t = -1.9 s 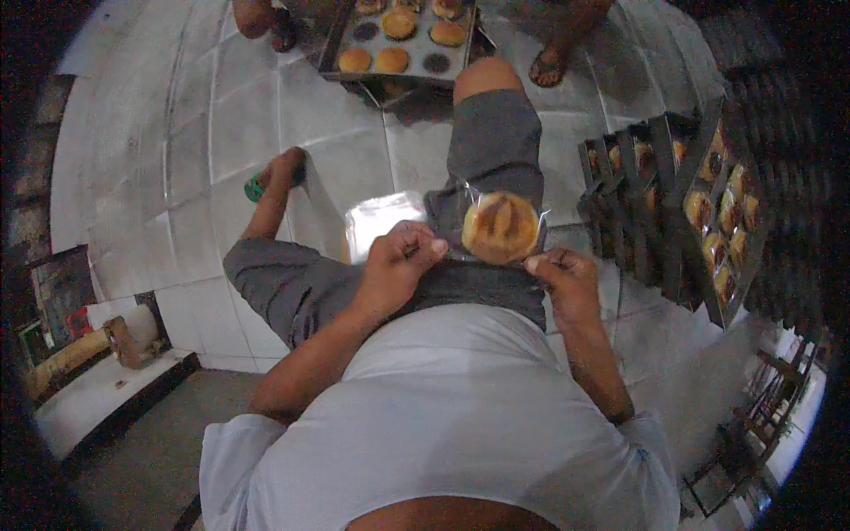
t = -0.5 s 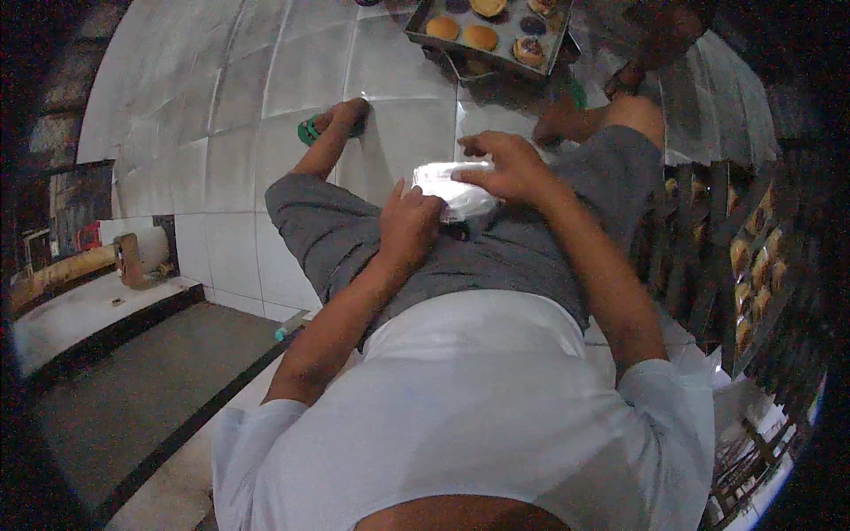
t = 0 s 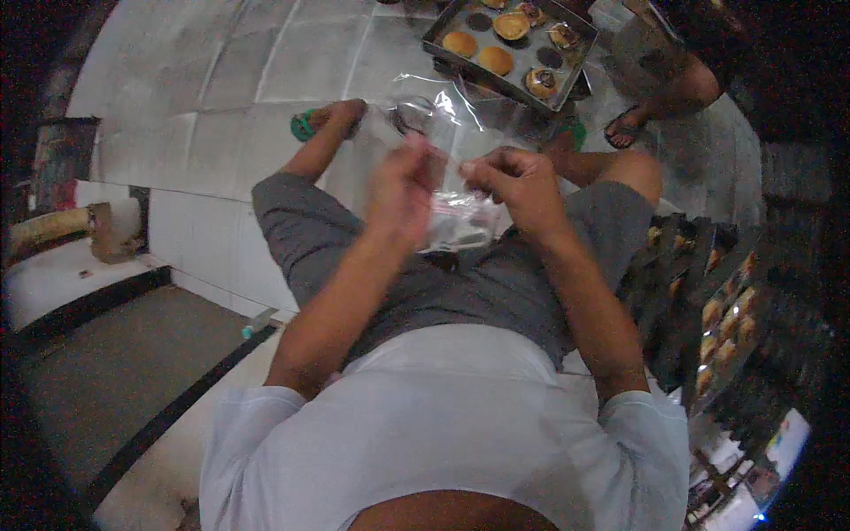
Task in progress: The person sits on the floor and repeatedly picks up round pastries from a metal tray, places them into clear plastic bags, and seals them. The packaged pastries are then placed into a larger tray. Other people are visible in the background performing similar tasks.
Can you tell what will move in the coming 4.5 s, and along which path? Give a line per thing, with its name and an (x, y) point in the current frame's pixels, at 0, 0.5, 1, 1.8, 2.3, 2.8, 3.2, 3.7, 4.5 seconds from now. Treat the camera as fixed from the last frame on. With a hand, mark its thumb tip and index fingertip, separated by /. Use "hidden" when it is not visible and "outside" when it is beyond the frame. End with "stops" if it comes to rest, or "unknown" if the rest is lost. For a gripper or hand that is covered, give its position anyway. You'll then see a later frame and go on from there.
round golden pastry: (495, 60) (495, 60) (459, 55) (475, 156) (449, 203) (492, 190) (498, 197) (508, 228) (578, 238)
clear printed plastic bag: (438, 133) (432, 93) (384, 103) (419, 104) (430, 175) (479, 207) (493, 203) (504, 234) (576, 237)
left hand: (416, 143)/(427, 138) (408, 99)/(400, 116) (368, 111)/(382, 119) (430, 161)/(413, 130) (441, 228)/(438, 182) (426, 167)/(480, 190) (407, 151)/(530, 160) (457, 172)/(547, 200) (552, 170)/(543, 182)
right hand: (469, 166)/(471, 170) (528, 46)/(526, 56) (464, 50)/(477, 51) (479, 186)/(483, 147) (462, 216)/(474, 185) (504, 206)/(508, 196) (467, 318)/(474, 299) (566, 351)/(590, 305) (632, 222)/(631, 235)

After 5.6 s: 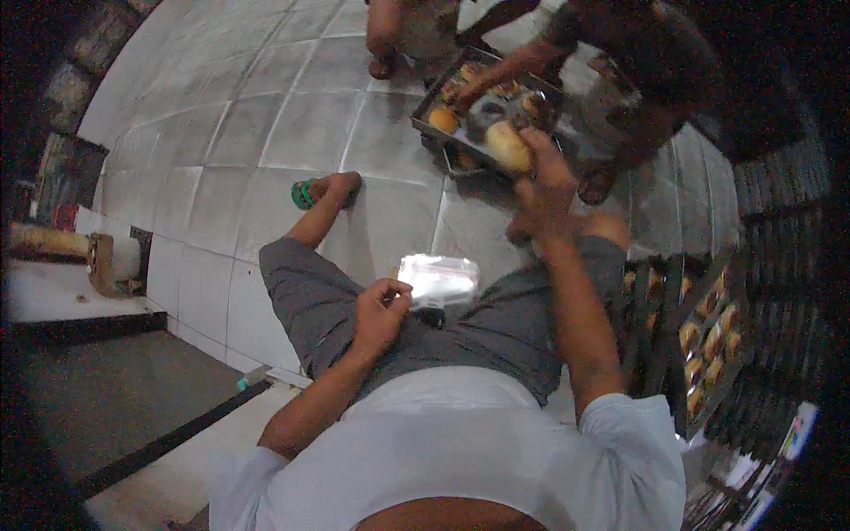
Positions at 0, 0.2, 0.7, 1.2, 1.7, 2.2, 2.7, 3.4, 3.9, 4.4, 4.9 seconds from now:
round golden pastry: (507, 147) (482, 135) (474, 128) (474, 128) (500, 127) (516, 106) (516, 106) (516, 106) (516, 106) hidden hidden
clear printed plastic bag: (507, 147) (482, 135) (474, 128) (474, 128) (500, 127) (516, 106) (516, 106) (516, 106) (516, 106) hidden hidden
clear printed plastic bag: hidden hidden (432, 286) (381, 190) (412, 202) (414, 216) (395, 221) (366, 215) (360, 217) (366, 220) (365, 201)
metal baking tray: (489, 112) (489, 112) (489, 112) (489, 112) (489, 112) (493, 118) (503, 101) (735, 335) (725, 340) stops
left hand: (403, 298)/(406, 294) (418, 297)/(422, 284) (427, 314)/(418, 310) (375, 193)/(374, 202) (410, 214)/(408, 220) (410, 222)/(410, 233) (389, 229)/(393, 230) (373, 206)/(375, 212) (367, 213)/(368, 218) (373, 210)/(375, 217) (356, 197)/(366, 205)
right hand: (514, 172)/(517, 144) (495, 153)/(497, 134) (442, 312)/(445, 292) (444, 209)/(458, 217) (473, 122)/(483, 113) (479, 137)/(461, 147) (554, 148)/(541, 150) (735, 413)/(728, 394) (733, 371)/(738, 378) (481, 115)/(489, 116) (466, 168)/(472, 159)

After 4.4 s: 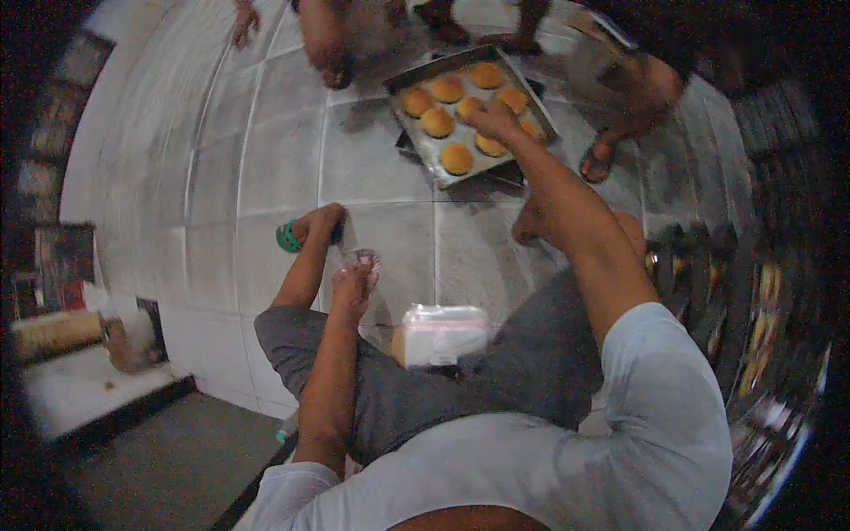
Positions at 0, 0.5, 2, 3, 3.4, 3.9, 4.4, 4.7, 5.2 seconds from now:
clear printed plastic bag: (360, 265) (352, 243) (437, 284) (479, 355) (494, 388) (545, 438) (560, 361) (560, 361) (569, 362)
round golden pastry: (456, 159) (459, 172) (490, 325) (485, 352) (497, 393) (547, 445) (560, 378) (560, 377) (571, 365)
left hand: (365, 255)/(369, 260) (344, 243)/(356, 252) (434, 324)/(425, 280) (423, 298)/(489, 297) (422, 333)/(507, 316) (484, 377)/(557, 371) (538, 328)/(533, 325) (518, 322)/(514, 330) (546, 302)/(542, 307)
right hand: (465, 120)/(475, 117) (460, 173)/(464, 159) (493, 339)/(485, 311) (501, 378)/(504, 366) (451, 441)/(461, 427) (562, 439)/(593, 398) (586, 333)/(579, 327) (595, 327)/(587, 327) (624, 326)/(611, 330)

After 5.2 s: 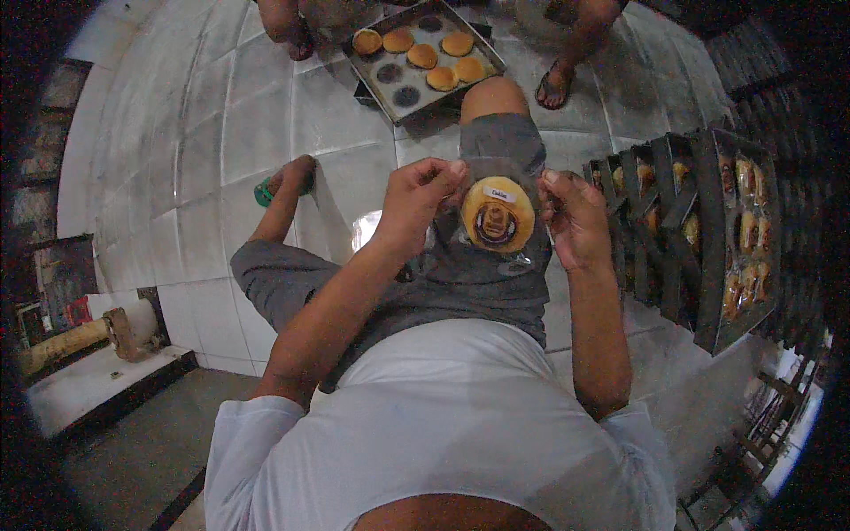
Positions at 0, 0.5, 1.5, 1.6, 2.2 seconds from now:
clear printed plastic bag: (498, 216) (492, 179) (440, 201) (423, 213) (377, 89)
round golden pastry: (498, 215) (491, 180) (440, 201) (423, 213) (377, 89)
left hand: (460, 159)/(465, 172) (453, 129)/(453, 144) (386, 231)/(385, 223) (375, 236)/(375, 230) (382, 254)/(382, 242)
right hand: (553, 171)/(543, 183) (557, 151)/(553, 161) (415, 232)/(426, 204) (408, 235)/(417, 206) (386, 228)/(380, 192)

